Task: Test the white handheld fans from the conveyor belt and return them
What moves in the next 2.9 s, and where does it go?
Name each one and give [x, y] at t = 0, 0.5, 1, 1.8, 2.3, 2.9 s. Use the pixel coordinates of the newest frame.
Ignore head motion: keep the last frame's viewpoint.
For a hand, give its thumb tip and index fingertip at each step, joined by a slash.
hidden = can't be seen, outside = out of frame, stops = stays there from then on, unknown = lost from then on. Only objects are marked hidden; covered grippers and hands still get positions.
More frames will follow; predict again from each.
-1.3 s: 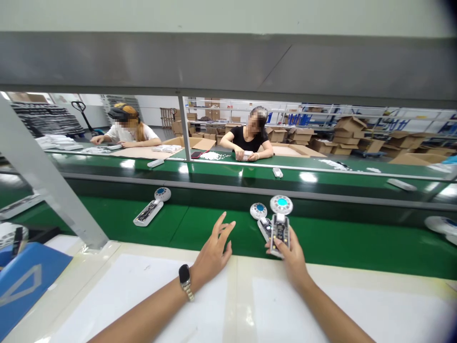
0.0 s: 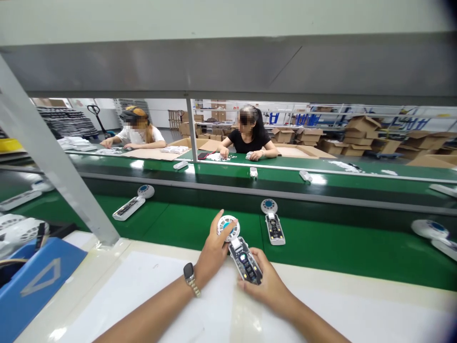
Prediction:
white handheld fan: [241, 251] [247, 266] stops
left hand: [225, 238]/[235, 220] [231, 244]/[244, 228] stops
right hand: [240, 277]/[244, 253] [247, 271]/[242, 252] [249, 271]/[242, 251] [252, 279]/[240, 255] stops

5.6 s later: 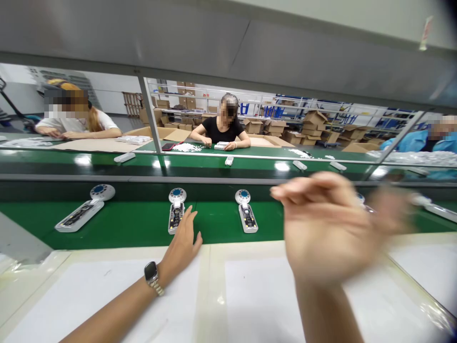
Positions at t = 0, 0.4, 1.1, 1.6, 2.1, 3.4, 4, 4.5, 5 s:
white handheld fan: [246, 211] [228, 209] [208, 252] [207, 252] [207, 251] [202, 254] [226, 216] [208, 218] [208, 218]
white handheld fan: [332, 211] [332, 211] [332, 211] [332, 211] [332, 211] [332, 211] [180, 217] [162, 225] [141, 253]
white handheld fan: [366, 206] [366, 206] [366, 206] [366, 206] [366, 206] [366, 206] [366, 206] [274, 217] [213, 252]
left hand: [199, 232]/[197, 212] [198, 236]/[199, 214] [200, 238]/[210, 222] [200, 237]/[210, 222] [200, 237]/[210, 221] [200, 238]/[210, 220] [192, 226]/[191, 217] [188, 223]/[183, 219] [180, 241]/[178, 232]
right hand: [294, 191]/[277, 180] [228, 219]/[232, 221] [210, 251]/[207, 245] [209, 253]/[205, 247] [209, 252]/[206, 246] [207, 264]/[204, 245] [229, 230]/[235, 213] [269, 212]/[276, 213] [232, 237]/[228, 233]

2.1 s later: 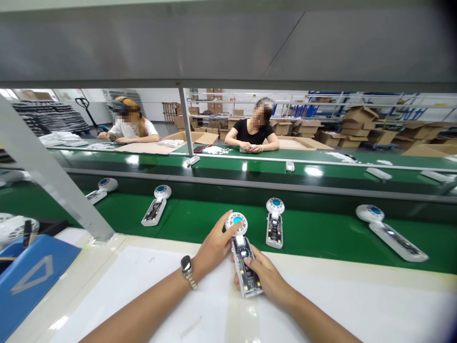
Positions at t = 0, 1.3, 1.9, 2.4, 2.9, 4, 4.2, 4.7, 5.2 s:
white handheld fan: [243, 254] [242, 257] [265, 221] [103, 209] stops
white handheld fan: [275, 222] [275, 222] [224, 216] [212, 219] [206, 238] [214, 246] stops
white handheld fan: [391, 232] [391, 232] [391, 232] [320, 228] [273, 257] [265, 252] stops
left hand: [231, 237]/[242, 223] [231, 238]/[242, 222] [223, 225]/[222, 216] [220, 222]/[214, 217] [214, 239]/[211, 229] [220, 250]/[220, 235] [220, 251]/[219, 233] [222, 256]/[220, 235] [222, 258]/[220, 236]
right hand: [244, 255]/[238, 248] [242, 267]/[236, 246] [261, 235]/[266, 218] [306, 221]/[314, 223] [266, 243]/[261, 238] [264, 249]/[260, 237] [263, 249]/[260, 237] [265, 256]/[261, 236] [265, 256]/[263, 235]

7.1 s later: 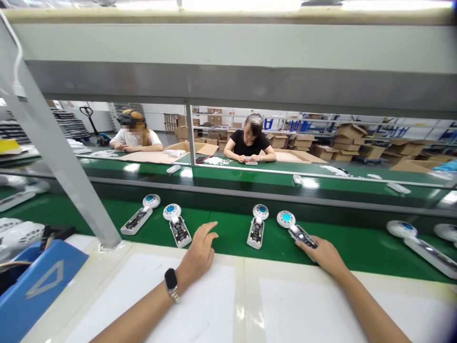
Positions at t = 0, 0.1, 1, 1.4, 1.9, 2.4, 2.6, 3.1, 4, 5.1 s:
white handheld fan: [297, 231] [291, 231] [238, 271] [237, 271] [239, 272] [240, 272] [240, 272] [241, 271] [184, 206] [184, 206]
white handheld fan: [423, 246] [423, 246] [423, 246] [423, 246] [423, 246] [423, 246] [423, 246] [423, 246] [308, 234] [239, 274]
left hand: [211, 245]/[221, 238] [213, 249]/[225, 246] [223, 255]/[233, 241] [224, 254]/[233, 240] [225, 254]/[233, 240] [225, 255]/[233, 241] [225, 255]/[233, 241] [225, 254]/[232, 237] [220, 248]/[226, 228] [225, 255]/[232, 237]
right hand: [299, 242]/[303, 241] [292, 242]/[297, 239] [236, 279]/[228, 274] [236, 279]/[228, 275] [238, 287]/[230, 267] [239, 288]/[231, 267] [239, 287]/[230, 268] [237, 286]/[229, 266] [313, 234]/[316, 239] [236, 277]/[232, 259]

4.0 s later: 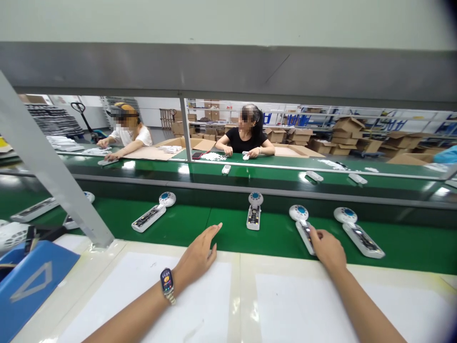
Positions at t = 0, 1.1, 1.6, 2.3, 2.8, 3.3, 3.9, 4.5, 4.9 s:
white handheld fan: [304, 229] [231, 272] [232, 272] [232, 273] [231, 273] [231, 274] [232, 273] [259, 240] [271, 220]
left hand: [215, 245]/[220, 224] [220, 251]/[227, 233] [219, 252]/[227, 234] [219, 251]/[227, 233] [219, 251]/[227, 233] [219, 251]/[227, 233] [219, 252]/[227, 233] [222, 252]/[224, 226] [221, 251]/[224, 234]
right hand: [310, 228]/[312, 233] [230, 274]/[227, 256] [231, 276]/[230, 256] [231, 275]/[228, 256] [232, 276]/[231, 254] [232, 283]/[230, 255] [232, 284]/[229, 255] [257, 246]/[256, 233] [270, 229]/[287, 221]

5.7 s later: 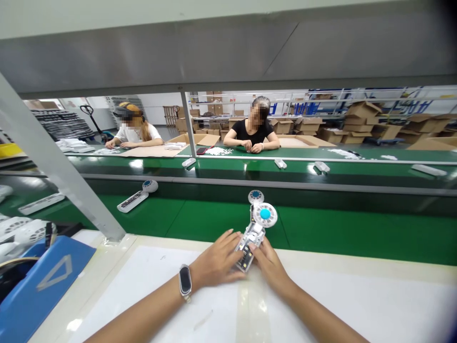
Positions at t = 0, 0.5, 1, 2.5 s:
white handheld fan: [254, 236] [244, 259] stops
left hand: [244, 277]/[245, 252] [232, 247]/[234, 222] [233, 246]/[238, 225] [232, 245]/[238, 226]
right hand: [252, 243]/[250, 227] [244, 259]/[244, 237] [242, 262]/[244, 238] [243, 268]/[244, 239]

